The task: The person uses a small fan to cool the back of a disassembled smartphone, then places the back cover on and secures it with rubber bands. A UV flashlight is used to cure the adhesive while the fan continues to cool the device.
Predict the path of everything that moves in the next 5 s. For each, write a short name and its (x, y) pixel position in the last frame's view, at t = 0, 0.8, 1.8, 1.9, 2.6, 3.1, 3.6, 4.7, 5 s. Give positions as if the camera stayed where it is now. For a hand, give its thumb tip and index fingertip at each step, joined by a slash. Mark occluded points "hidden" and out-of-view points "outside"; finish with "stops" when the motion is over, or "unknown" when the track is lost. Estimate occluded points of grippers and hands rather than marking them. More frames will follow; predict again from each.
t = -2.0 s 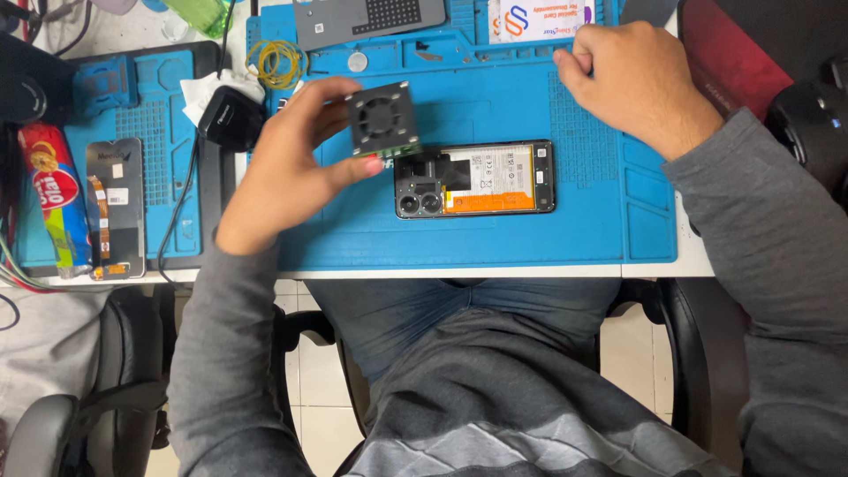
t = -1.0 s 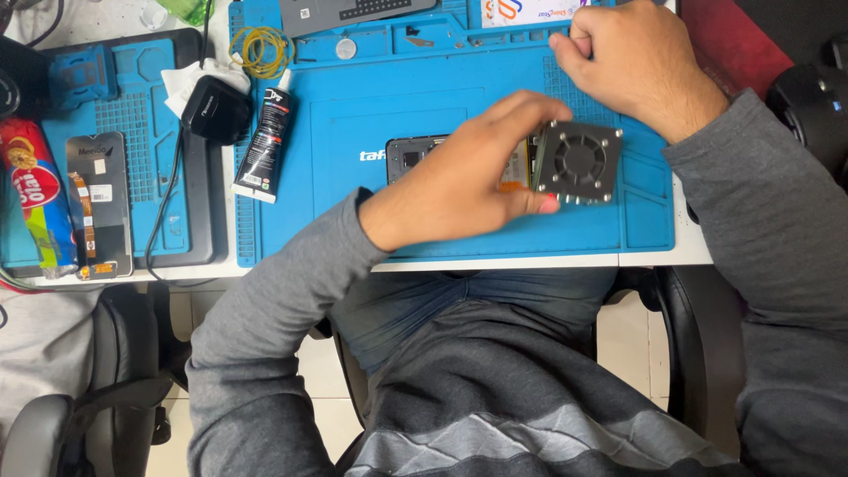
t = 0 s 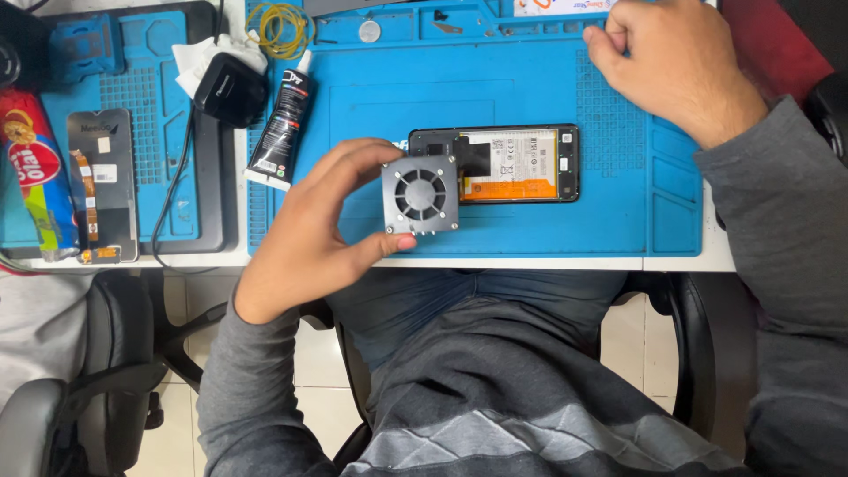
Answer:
small square black cooling fan: (420, 195) (387, 119) (596, 108) (604, 114) (569, 192) (464, 204) (375, 134) (586, 106) (619, 148)
left hand: (414, 245)/(398, 157) (393, 172)/(358, 92) (575, 167)/(576, 65) (586, 171)/(585, 68) (545, 244)/(552, 150) (453, 255)/(443, 168) (381, 185)/(347, 104) (565, 164)/(568, 62) (594, 201)/(608, 100)
right hand: (599, 38)/(630, 60) (599, 36)/(632, 53) (589, 38)/(627, 55) (590, 36)/(626, 55) (587, 42)/(621, 60) (588, 41)/(627, 67) (589, 44)/(630, 71) stops

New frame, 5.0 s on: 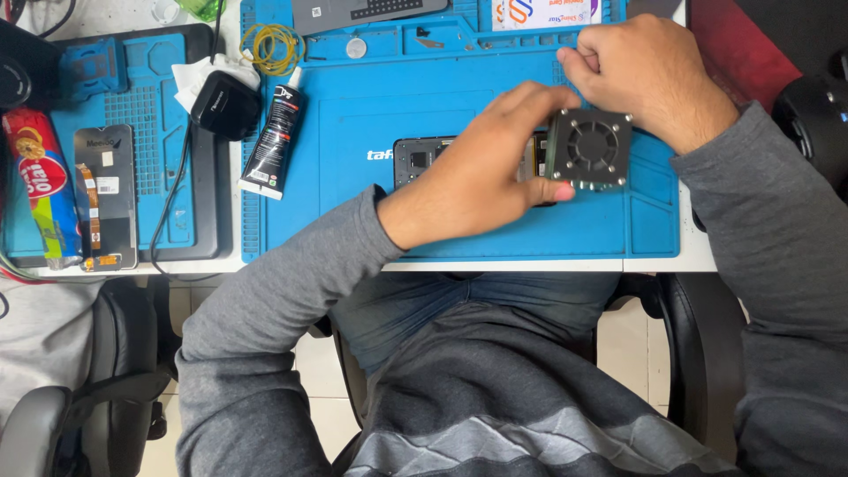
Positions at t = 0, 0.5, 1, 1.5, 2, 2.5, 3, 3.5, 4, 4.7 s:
small square black cooling fan: (591, 147) (528, 206) (390, 203) (356, 128) (483, 101) (583, 121) (590, 192) (451, 212) (349, 138) (539, 105)
left hand: (571, 199)/(578, 102) (507, 251)/(519, 168) (386, 251)/(370, 173) (358, 179)/(333, 104) (471, 154)/(457, 68) (568, 174)/(571, 86) (560, 240)/(578, 153) (441, 265)/(428, 180) (357, 188)/(324, 121) (528, 155)/(518, 68)

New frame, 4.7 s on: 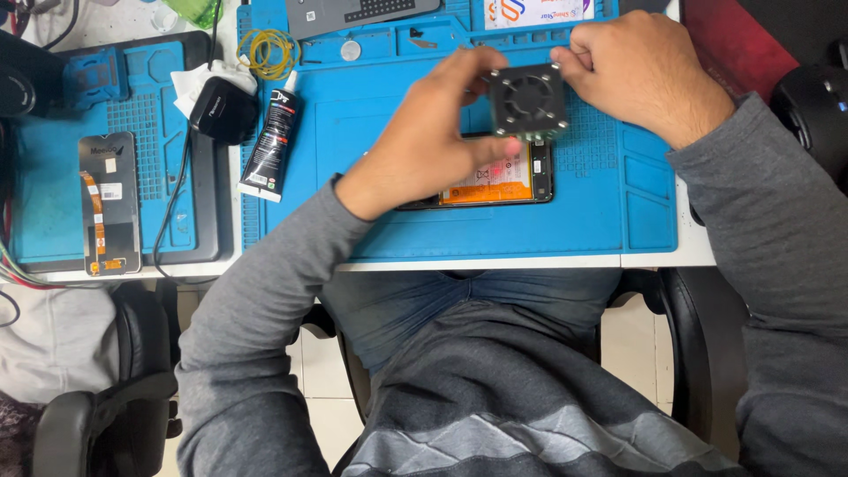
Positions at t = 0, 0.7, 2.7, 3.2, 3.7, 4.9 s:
small square black cooling fan: (527, 99) (539, 201) (438, 185) (346, 108) (548, 94) (353, 102)
left hand: (518, 149)/(506, 63) (517, 248)/(525, 163) (428, 236)/(414, 153) (348, 142)/(316, 89) (535, 148)/(525, 67) (363, 155)/(328, 81)

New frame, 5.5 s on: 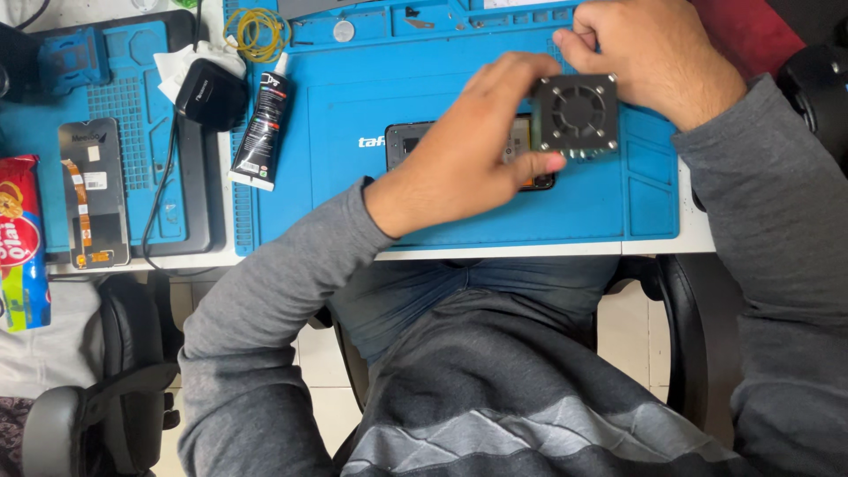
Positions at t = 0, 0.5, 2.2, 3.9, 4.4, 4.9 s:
small square black cooling fan: (578, 113) (538, 179) (475, 99) (343, 83) (373, 98) (351, 52)
left hand: (558, 168)/(557, 74) (515, 227)/(520, 140) (453, 161)/(427, 72) (364, 130)/(309, 78) (387, 139)/(326, 83) (361, 104)/(307, 41)
right hand: (559, 41)/(603, 61) (560, 44)/(603, 61) (562, 53)/(562, 29) (583, 55)/(596, 41) unknown

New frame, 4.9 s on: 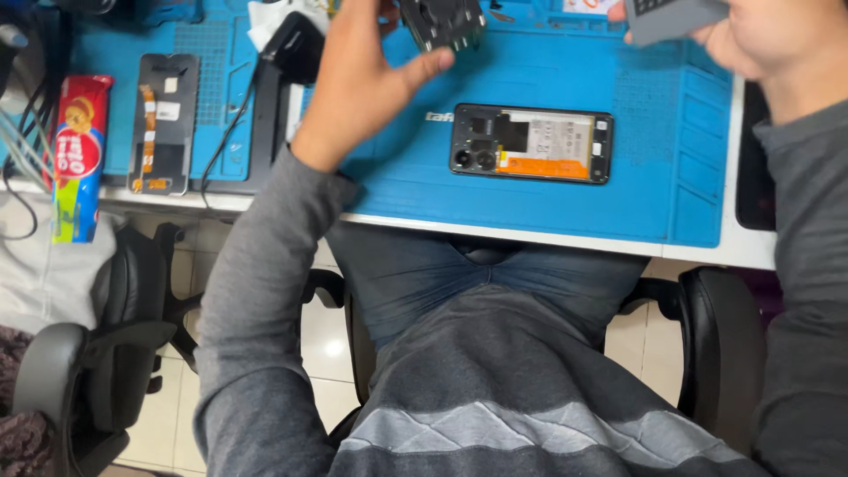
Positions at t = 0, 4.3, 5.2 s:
left hand: (437, 68)/outside (422, 59)/(414, 21) (474, 149)/(477, 101)

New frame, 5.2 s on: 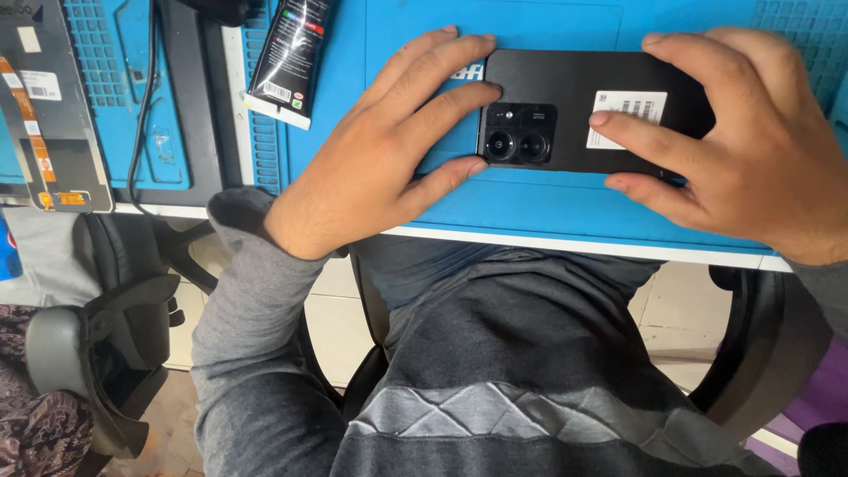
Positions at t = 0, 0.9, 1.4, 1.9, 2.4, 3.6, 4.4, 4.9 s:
black phone back cover: (596, 113) (593, 116) (593, 118) (593, 115) (589, 121) (602, 123) (570, 123) (587, 125)
left hand: (480, 172)/(485, 103) (481, 167)/(494, 117) (481, 168)/(491, 137) (481, 168)/(487, 134) (477, 173)/(486, 137) (485, 183)/(468, 145) (531, 174)/(520, 65) (536, 163)/(502, 56)
right hand: (611, 181)/(602, 120) (608, 187)/(599, 128) (606, 188)/(595, 129) (611, 190)/(600, 128) (610, 198)/(597, 138) (553, 191)/(552, 78) (559, 189)/(572, 57) (614, 188)/(628, 72)

